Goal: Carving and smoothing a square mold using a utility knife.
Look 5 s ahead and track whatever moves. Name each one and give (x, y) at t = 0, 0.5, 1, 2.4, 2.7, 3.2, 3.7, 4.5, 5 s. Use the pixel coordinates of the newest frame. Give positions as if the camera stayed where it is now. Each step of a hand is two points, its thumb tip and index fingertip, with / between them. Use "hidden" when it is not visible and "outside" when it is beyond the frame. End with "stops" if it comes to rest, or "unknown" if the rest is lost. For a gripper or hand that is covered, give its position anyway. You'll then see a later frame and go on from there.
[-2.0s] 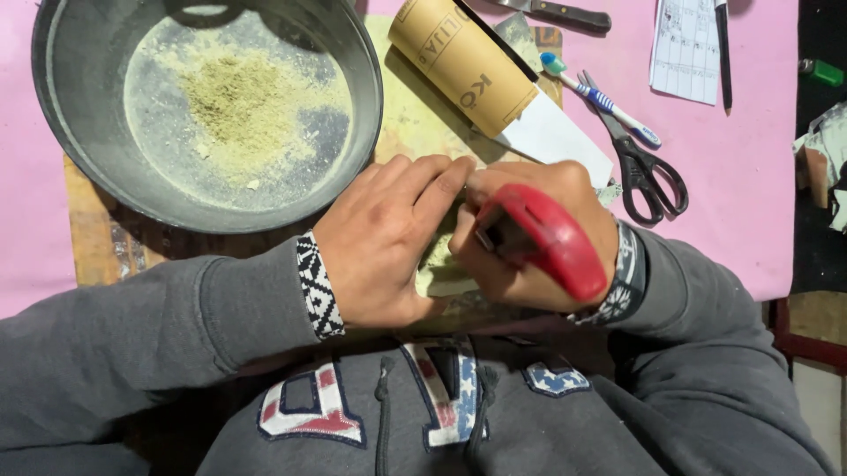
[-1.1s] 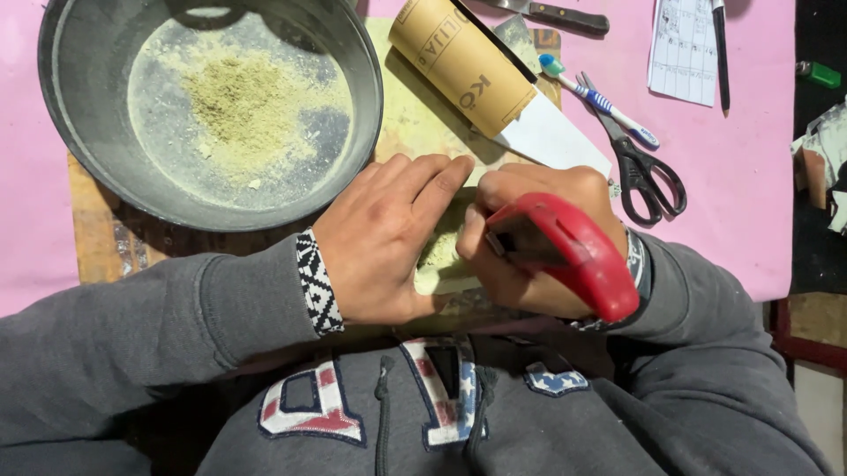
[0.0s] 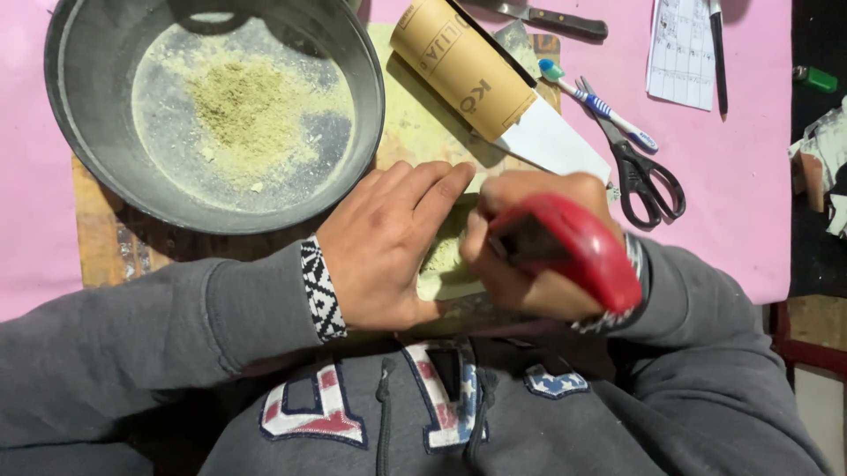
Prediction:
red utility knife: (549, 239) (561, 226) (551, 230) (529, 242) (534, 250) (527, 243) (534, 239) (540, 245) (536, 272)
left hand: (461, 301)/(465, 162) (444, 304)/(468, 167) (444, 303)/(467, 165) (439, 299)/(468, 163) (439, 304)/(471, 168) (444, 299)/(465, 165) (442, 302)/(466, 167) (440, 303)/(470, 167) (462, 309)/(471, 168)
right hand: (481, 220)/(511, 230) (481, 205)/(506, 215) (476, 223)/(500, 231) (477, 200)/(502, 209) (476, 217)/(497, 219) (473, 222)/(493, 227) (473, 213)/(495, 220) (477, 207)/(502, 214) (480, 233)/(500, 235)

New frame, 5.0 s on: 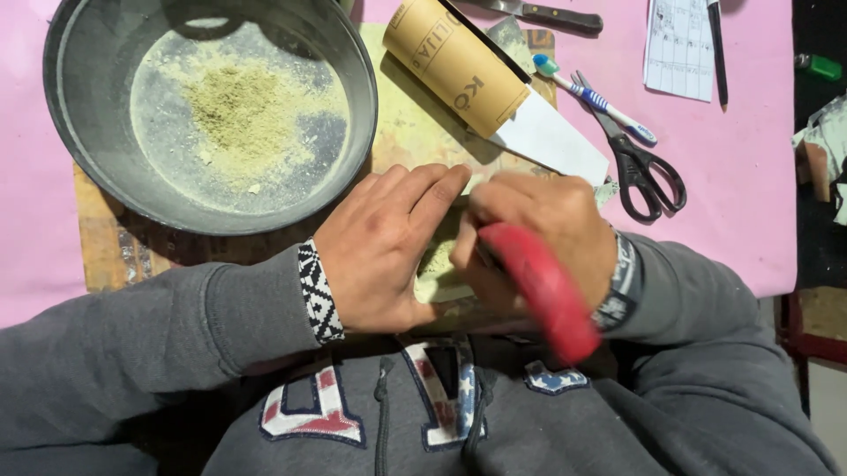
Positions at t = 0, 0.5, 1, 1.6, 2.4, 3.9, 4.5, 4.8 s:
red utility knife: (527, 268) (529, 257) (543, 226) (534, 251) (532, 255) (656, 276) (650, 260) (626, 271)
left hand: (455, 306)/(461, 166) (460, 307)/(465, 168) (438, 306)/(467, 172) (445, 304)/(462, 168) (454, 305)/(460, 164) (443, 311)/(467, 165) (427, 318)/(466, 179) (423, 319)/(466, 179)
right hand: (471, 230)/(490, 232) (470, 232)/(489, 234) (473, 211)/(488, 213) (468, 222)/(492, 226) (464, 244)/(489, 240) (516, 214)/(529, 227) (520, 261)/(498, 240) (517, 246)/(500, 233)

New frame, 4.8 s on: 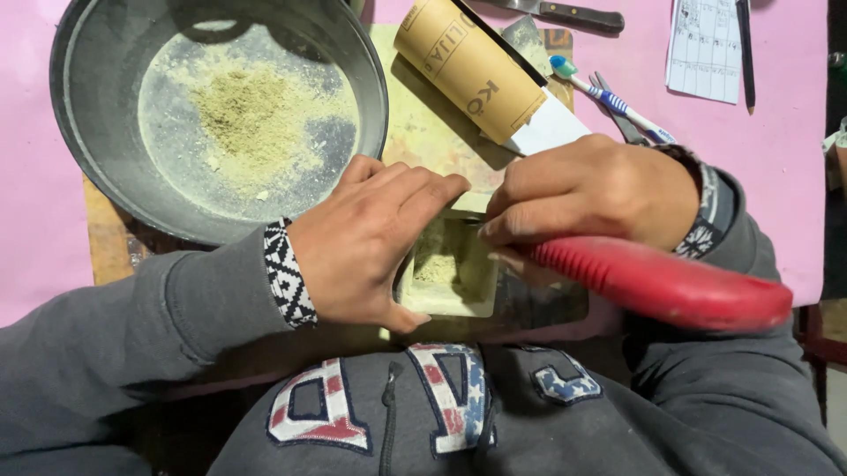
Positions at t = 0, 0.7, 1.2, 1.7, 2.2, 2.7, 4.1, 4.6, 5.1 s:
red utility knife: (622, 274) (666, 272) (661, 257) (553, 253) (557, 251) (548, 268) (533, 284) (552, 286) (520, 299)
pale green square mold: (449, 259) (453, 252) (455, 247) (450, 249) (448, 244) (445, 243) stops
left hand: (419, 321)/(461, 180) (447, 355)/(456, 138) (435, 320)/(466, 145) (437, 287)/(445, 164) (435, 284)/(445, 162) (468, 287)/(443, 161) stops
right hand: (511, 248)/(493, 234) (517, 242)/(514, 226) (514, 223)/(509, 213) (480, 220)/(479, 205) (475, 221)/(488, 214) (475, 235)/(485, 229) (466, 249)/(477, 243) (467, 223)/(482, 221) (456, 238)/(464, 223)

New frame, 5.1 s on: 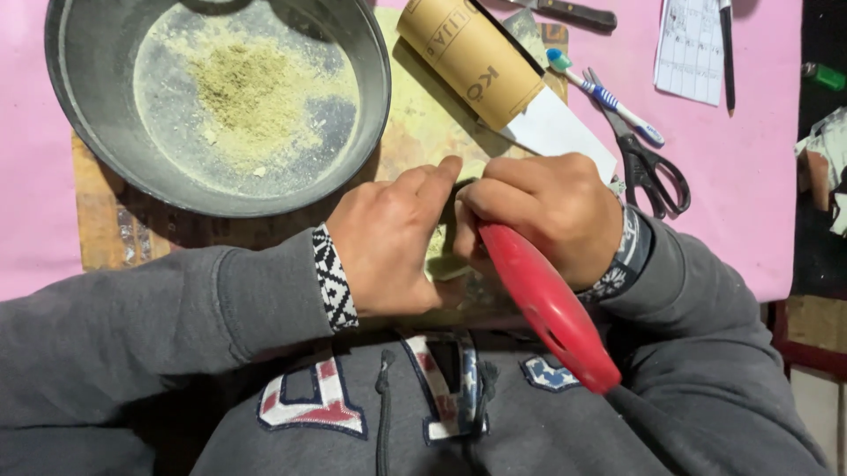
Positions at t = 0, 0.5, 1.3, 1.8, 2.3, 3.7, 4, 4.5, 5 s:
red utility knife: (532, 291) (534, 301) (527, 269) (576, 290) (576, 281) (771, 232) (762, 241) (705, 198) (681, 231)
pale green square mold: (447, 234) (448, 235) (448, 237) (452, 233) (454, 232) (463, 234) (472, 226) (458, 240) (450, 232)
left hand: (473, 281)/(450, 155) (468, 284)/(450, 159) (469, 278)/(454, 162) (450, 281)/(452, 160) (446, 284)/(453, 157) (459, 300)/(458, 177) (460, 287)/(476, 159) (422, 300)/(506, 171) (439, 276)/(446, 172)
right hand: (468, 229)/(478, 213) (478, 252)/(487, 232) (482, 256)/(484, 227) (491, 254)/(497, 243) (493, 244)/(502, 238) (695, 183)/(657, 166) (681, 197)/(648, 183) (654, 185)/(623, 171) (674, 246)/(640, 211)

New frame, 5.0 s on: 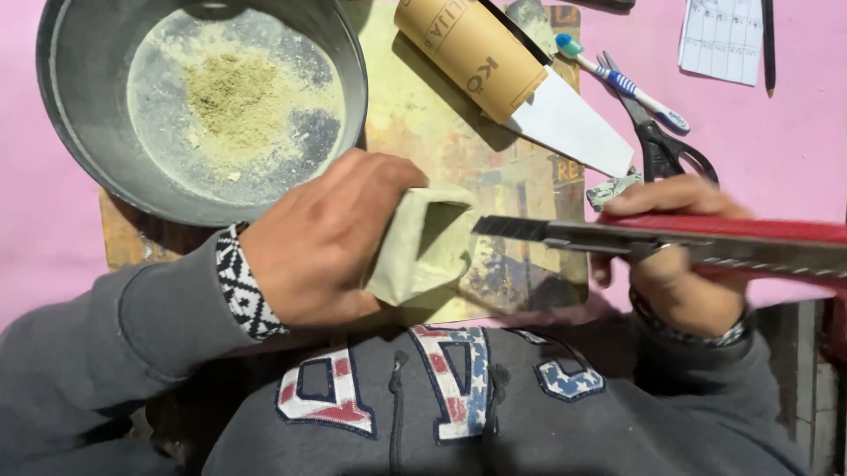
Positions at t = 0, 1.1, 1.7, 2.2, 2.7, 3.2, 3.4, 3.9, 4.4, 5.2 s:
red utility knife: (668, 242) (646, 264) (636, 258) (650, 244) (681, 262) (689, 263) (689, 254) (681, 273) (640, 300) (575, 320)
pale green square mold: (423, 243) (277, 54) (244, 37) (295, 164) (442, 234) (444, 247) (447, 245) (441, 237) (439, 225) (460, 224)
left hand: (415, 288)/(416, 182) (290, 131)/(311, 97) (234, 83)/(288, 68) (347, 234)/(234, 94) (436, 290)/(425, 184) (444, 301)/(426, 203) (444, 305)/(426, 205) (437, 287)/(416, 195) (430, 268)/(424, 168) (456, 277)/(468, 164)
right hand: (659, 259)/(627, 219) (633, 268)/(616, 242) (622, 262)/(604, 232) (666, 243)/(622, 215) (678, 270)/(662, 219) (714, 263)/(687, 219) (725, 261)/(691, 214) (672, 264)/(648, 222) (559, 263)/(573, 224) (515, 267)/(505, 238)

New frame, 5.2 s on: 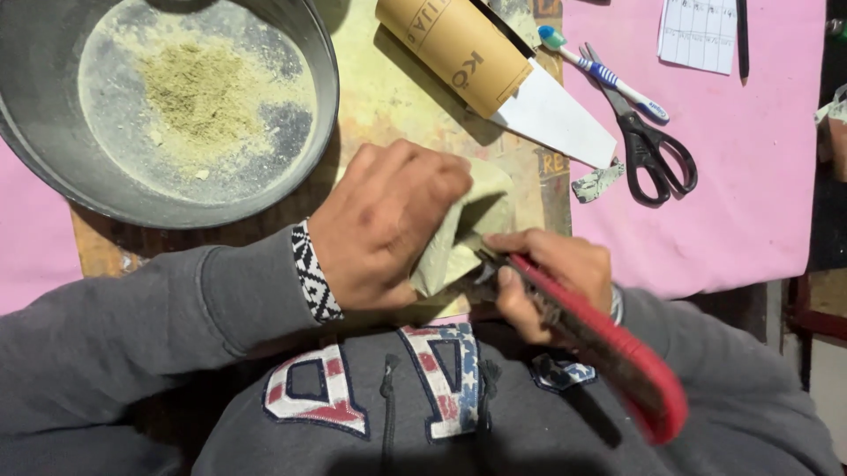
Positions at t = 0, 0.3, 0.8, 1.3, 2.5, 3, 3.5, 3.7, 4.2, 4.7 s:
red utility knife: (576, 321) (580, 334) (606, 315) (604, 330) (651, 302) (652, 301) (654, 299) (656, 309) (671, 299) (662, 265)
left hand: (454, 278)/(468, 164) (447, 274)/(483, 187) (438, 273)/(485, 173) (421, 269)/(475, 181) (423, 269)/(475, 185) (429, 269)/(477, 188) (425, 266)/(478, 188) (429, 271)/(477, 188) (440, 269)/(471, 182) (441, 271)/(468, 180)
right hand: (514, 267)/(504, 238) (518, 263)/(503, 235) (536, 258)/(516, 230) (526, 267)/(512, 244) (535, 259)/(520, 230) (531, 244)/(521, 221) (527, 250)/(516, 225) (530, 253)/(521, 228) (550, 249)/(532, 223) (546, 251)/(538, 232)

